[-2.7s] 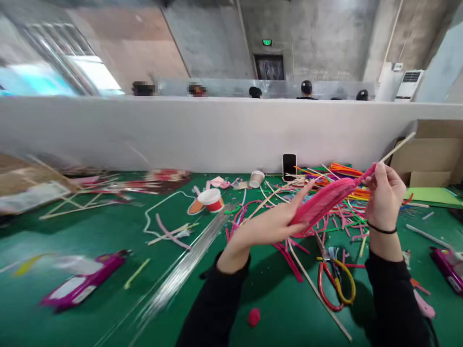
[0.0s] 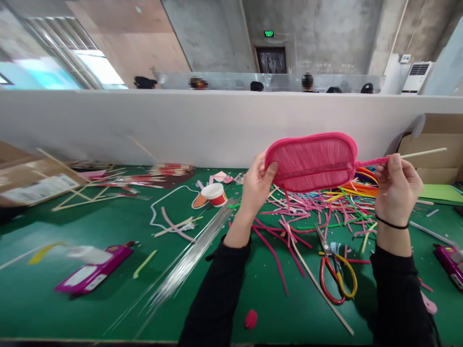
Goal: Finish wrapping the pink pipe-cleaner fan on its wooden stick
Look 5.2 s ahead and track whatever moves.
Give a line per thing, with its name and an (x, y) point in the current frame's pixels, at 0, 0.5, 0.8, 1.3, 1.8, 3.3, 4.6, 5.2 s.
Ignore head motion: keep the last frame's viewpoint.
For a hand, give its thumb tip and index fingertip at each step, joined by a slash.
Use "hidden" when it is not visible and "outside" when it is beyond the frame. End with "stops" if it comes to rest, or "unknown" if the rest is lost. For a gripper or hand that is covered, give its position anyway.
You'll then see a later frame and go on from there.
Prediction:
pink pipe-cleaner fan on wooden stick: (312, 164) (309, 196) (303, 207) (313, 172) (300, 168) (304, 172) (307, 175) (310, 175)
left hand: (280, 162)/(272, 149) (290, 181)/(292, 171) unknown
right hand: (395, 154)/(391, 161) (385, 161)/(383, 162) (379, 162)/(375, 160) (395, 155)/(390, 158) (378, 156)/(373, 156) (387, 155)/(380, 159) (399, 156)/(391, 165) (402, 155)/(393, 164)

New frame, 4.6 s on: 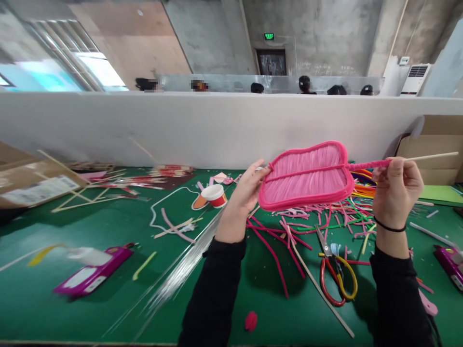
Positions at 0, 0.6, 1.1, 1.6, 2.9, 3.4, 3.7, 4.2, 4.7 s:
pink pipe-cleaner fan on wooden stick: (307, 176) (310, 176) (312, 165) (303, 191) (316, 181) (310, 165) (311, 168) (325, 204) (269, 216)
left hand: (272, 167)/(269, 159) (276, 172)/(276, 167) (276, 168)/(262, 146) (280, 172)/(280, 167) (278, 181)/(282, 160) (266, 165)/(272, 154) (276, 169)/(279, 164) (274, 167)/(273, 155) (282, 178)/(269, 152)
right hand: (398, 157)/(390, 166) (401, 157)/(392, 166) (404, 156)/(395, 165) (385, 160)/(381, 163) (403, 157)/(398, 156) (403, 157)/(397, 156) (396, 157)/(392, 157) (339, 163)/(335, 160) (270, 170)/(269, 171)

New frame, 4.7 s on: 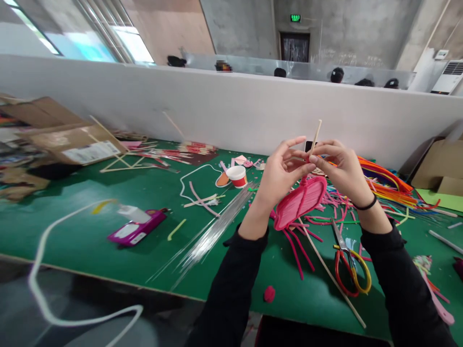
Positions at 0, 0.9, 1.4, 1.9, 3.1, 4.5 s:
pink pipe-cleaner fan on wooden stick: (301, 201) (278, 207) (256, 223) hidden (334, 212) (331, 212)
pink pipe cleaner: hidden hidden hidden (330, 176) (359, 210) (371, 184)
left hand: (319, 166)/(306, 139) (245, 132)/(240, 121) (198, 132)/(188, 120) unknown
right hand: (307, 157)/(305, 159) (325, 182)/(319, 173) unknown

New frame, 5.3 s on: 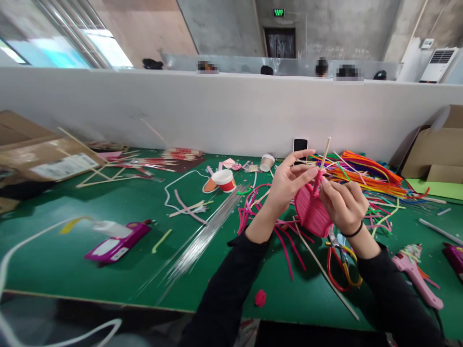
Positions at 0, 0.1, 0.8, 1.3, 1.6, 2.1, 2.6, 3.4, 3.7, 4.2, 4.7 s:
pink pipe-cleaner fan on wooden stick: (313, 210) (313, 210) (313, 211) (313, 211) (312, 211) (316, 212) (321, 227) (324, 230) (323, 230) (321, 228) (319, 222)
pink pipe cleaner: (320, 181) (321, 181) (328, 195) (330, 201) (330, 202) (335, 198) (330, 191) (333, 193) (338, 194) (331, 186) (327, 186)
left hand: (319, 170)/(313, 153) (318, 168)/(313, 152) (321, 170)/(314, 155) (324, 173)/(319, 156) (325, 173)/(320, 160) (324, 177)/(316, 162) (329, 177)/(321, 160) (339, 184)/(322, 167) (338, 187)/(321, 173) (337, 182)/(319, 174) (330, 179)/(314, 172)
right hand: (320, 187)/(319, 184) (321, 188)/(320, 187) (319, 187)/(320, 186) (322, 189)/(322, 195) (320, 191)/(320, 195) (325, 188)/(327, 193) (325, 187)/(320, 189) (337, 193)/(332, 192) (335, 193)/(331, 196) (339, 191)/(331, 189) (322, 185)/(316, 187)

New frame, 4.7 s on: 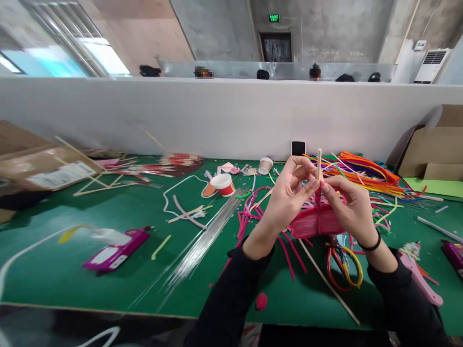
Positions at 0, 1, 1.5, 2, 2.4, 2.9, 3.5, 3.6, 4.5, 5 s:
pink pipe-cleaner fan on wooden stick: (317, 222) (316, 232) (318, 233) (319, 233) (308, 231) (314, 219) (312, 219) (313, 219) (303, 224) (311, 219)
pink pipe cleaner: (323, 187) (322, 191) (320, 190) (322, 186) (319, 205) (339, 224) (344, 217) (341, 217) (337, 207) (328, 186)
left hand: (326, 180)/(310, 173) (323, 185)/(309, 159) (314, 180)/(311, 157) (317, 178)/(311, 157) (303, 165)/(294, 145) (320, 184)/(313, 152) (324, 190)/(313, 150) (320, 184)/(312, 151) (323, 189)/(308, 144) (321, 180)/(306, 147)
right hand: (319, 186)/(313, 188) (324, 192)/(312, 187) (323, 190)/(316, 189) (319, 185)/(315, 187) (302, 175)/(307, 179) (306, 179)/(313, 179) (307, 179)/(318, 179) (304, 178)/(317, 180) (312, 179)/(318, 180) (310, 174)/(311, 177)

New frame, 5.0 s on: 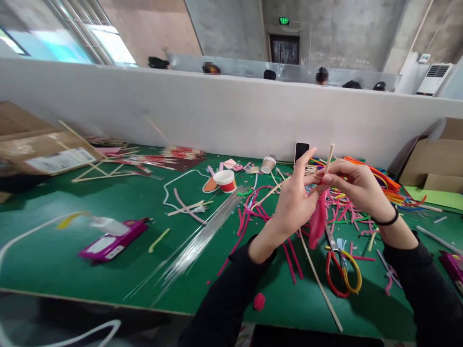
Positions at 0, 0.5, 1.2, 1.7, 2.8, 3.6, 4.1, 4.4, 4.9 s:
pink pipe-cleaner fan on wooden stick: (318, 221) (317, 224) (323, 215) (316, 220) (322, 217) (301, 247) (322, 222) (314, 228) (313, 229)
pink pipe cleaner: (336, 190) (344, 180) (348, 175) (355, 175) (333, 170) (338, 186) (335, 179) (354, 175) (346, 178)
left hand: (329, 183)/(316, 150) (328, 184)/(319, 156) (334, 185)/(320, 153) (324, 186)/(322, 157) (322, 181)/(336, 152) (335, 205)/(336, 155) (332, 189)/(319, 145) (331, 190)/(324, 150) (329, 194)/(329, 155)
right hand: (321, 177)/(320, 179) (320, 174)/(325, 179) (322, 173)/(328, 176) (328, 173)/(326, 176) (338, 172)/(328, 172) (336, 186)/(336, 190) (331, 177)/(329, 177) (337, 172)/(333, 176) (340, 173)/(327, 173)

